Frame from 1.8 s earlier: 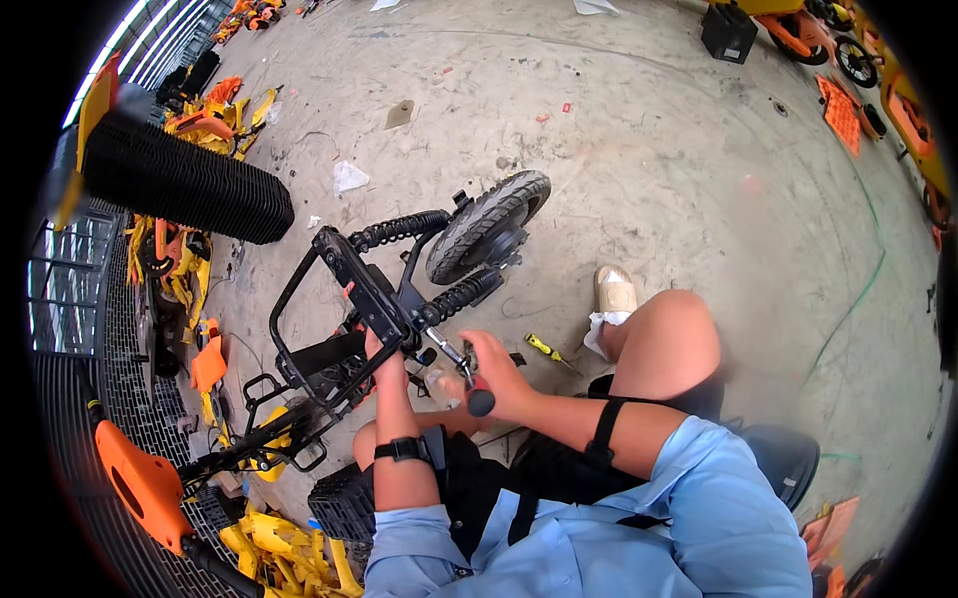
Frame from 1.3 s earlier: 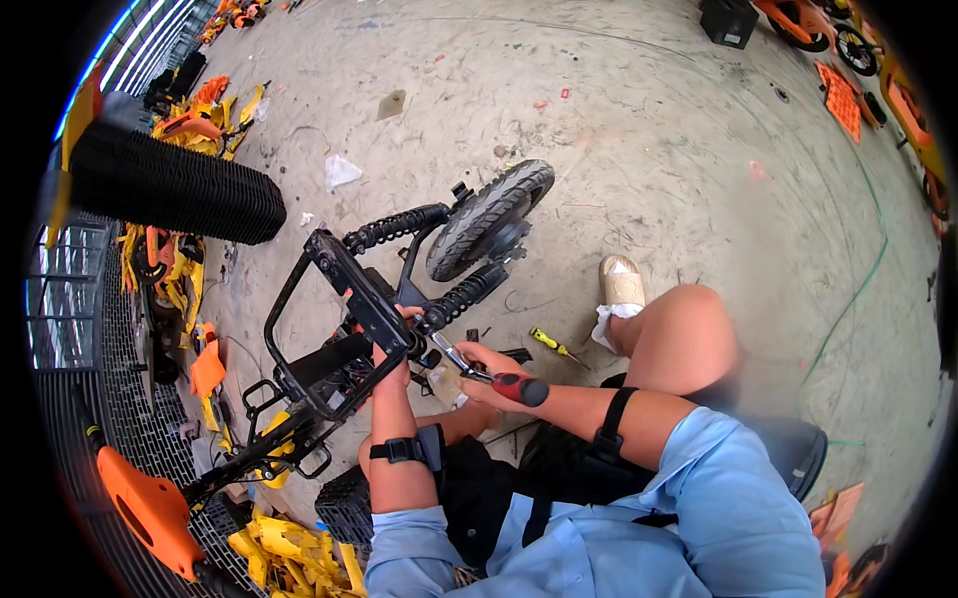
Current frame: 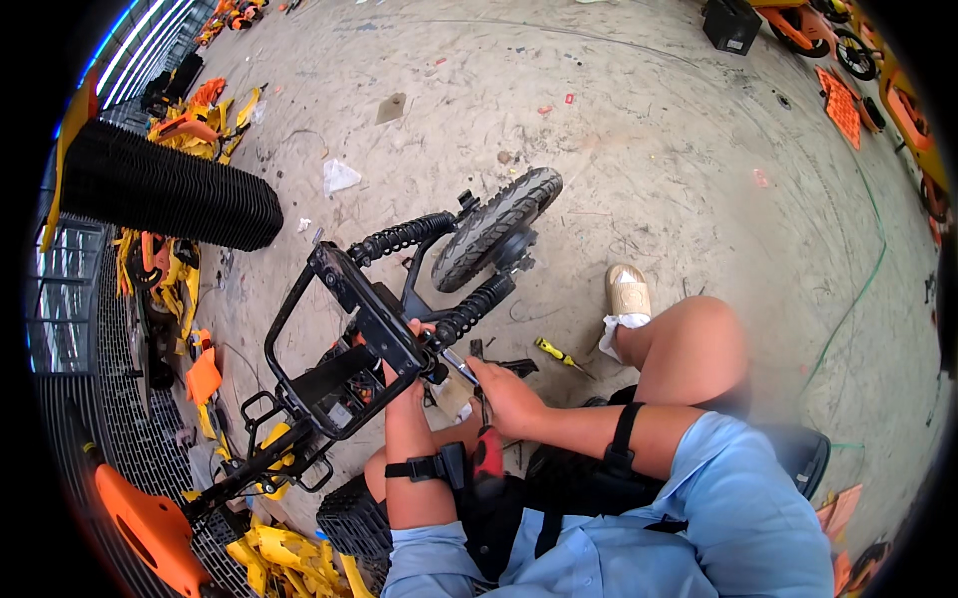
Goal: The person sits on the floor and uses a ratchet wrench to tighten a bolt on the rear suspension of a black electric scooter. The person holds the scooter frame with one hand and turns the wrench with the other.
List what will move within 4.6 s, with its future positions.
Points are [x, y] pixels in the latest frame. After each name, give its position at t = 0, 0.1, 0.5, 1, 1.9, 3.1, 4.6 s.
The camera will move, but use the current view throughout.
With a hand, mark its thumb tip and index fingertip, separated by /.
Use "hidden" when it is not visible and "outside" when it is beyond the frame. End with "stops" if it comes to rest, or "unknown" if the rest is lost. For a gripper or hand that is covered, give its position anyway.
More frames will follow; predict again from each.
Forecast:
ratchet wrench with red handle: [486, 431] [498, 413] [519, 381] [488, 423] [482, 425] [527, 371] [534, 345]
right hand: [480, 399]/[470, 361] [477, 403]/[465, 366] [475, 395]/[465, 375] [477, 405]/[475, 374] [480, 401]/[473, 371] [470, 398]/[459, 381] [476, 371]/[472, 376]

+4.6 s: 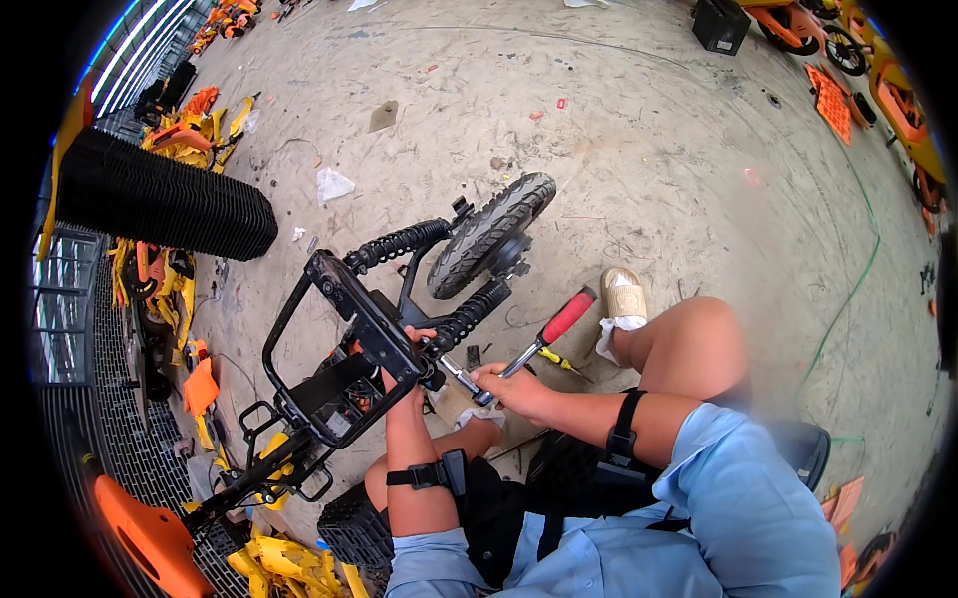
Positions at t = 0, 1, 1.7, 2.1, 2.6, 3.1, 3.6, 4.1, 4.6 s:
ratchet wrench with red handle: [531, 350] [480, 435] [454, 456] [465, 451] [503, 414] [528, 345] [532, 350] [525, 387] [532, 350]
right hand: [474, 377]/[471, 382] [462, 410]/[465, 372] [458, 413]/[453, 387] [460, 411]/[452, 366] [459, 403]/[459, 368] [479, 375]/[467, 375] [476, 376]/[468, 376] [463, 388]/[466, 380] [477, 375]/[472, 388]

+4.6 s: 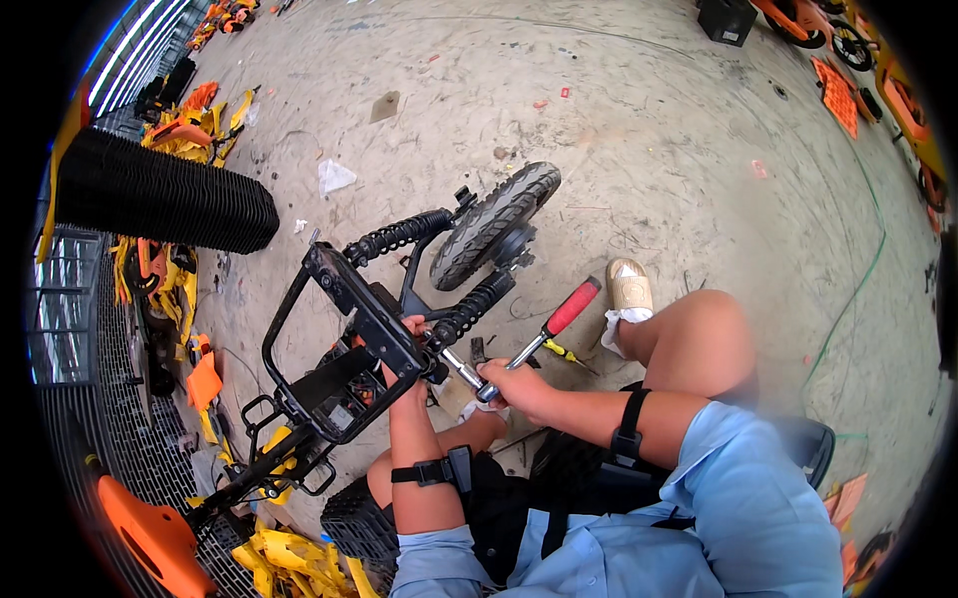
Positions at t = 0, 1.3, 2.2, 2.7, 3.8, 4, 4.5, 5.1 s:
ratchet wrench with red handle: [536, 342] [536, 345] [534, 345] [536, 339] [507, 406] [508, 412] [537, 339] [472, 453]
left hand: [408, 320]/[415, 319] [423, 334]/[424, 318] stops
right hand: [480, 369]/[475, 381] [476, 374]/[472, 377] [475, 374]/[473, 380] [478, 365]/[477, 382] [468, 390]/[480, 376] [466, 391]/[476, 377] [483, 366]/[479, 380] [473, 402]/[469, 370]

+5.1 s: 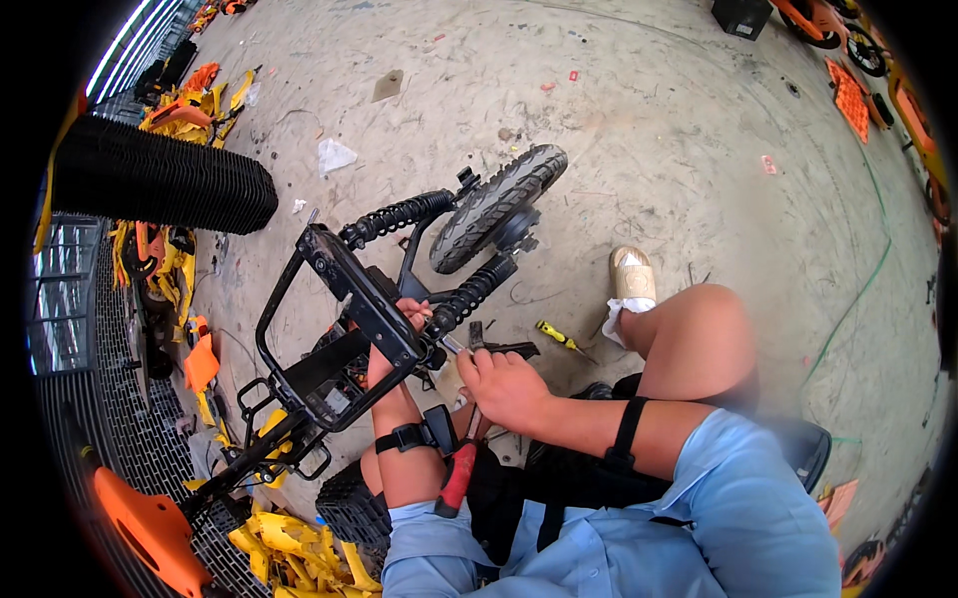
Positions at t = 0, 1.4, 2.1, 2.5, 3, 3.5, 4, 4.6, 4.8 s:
right hand: [472, 390]/[469, 357] [466, 391]/[454, 368] [466, 393]/[455, 372] stops

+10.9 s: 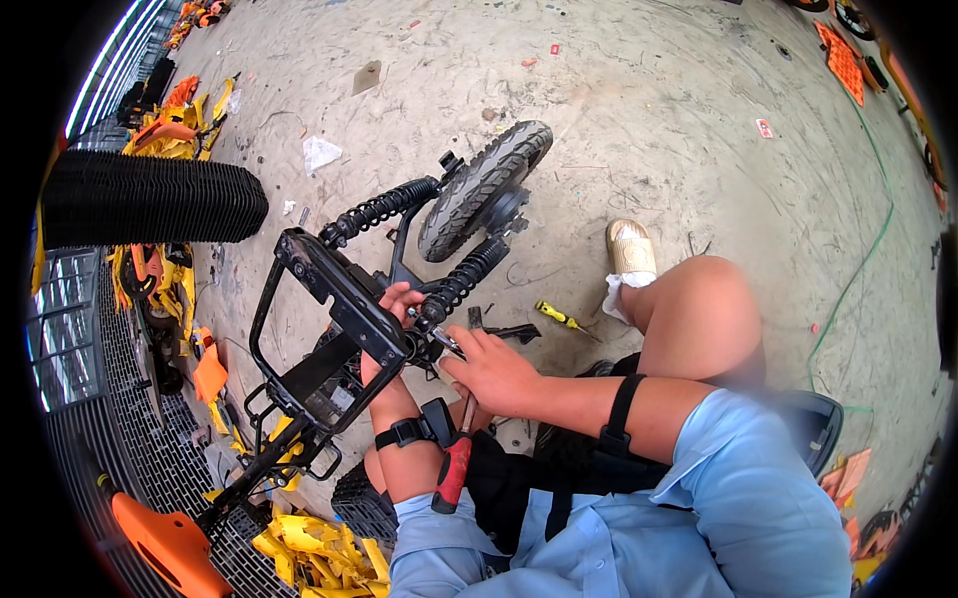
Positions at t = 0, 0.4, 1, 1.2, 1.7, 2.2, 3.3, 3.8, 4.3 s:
left hand: [401, 304]/[404, 287] [402, 303]/[405, 287] [396, 306]/[404, 291] [395, 303]/[403, 291] [400, 302]/[402, 290] [403, 305]/[409, 301] stops

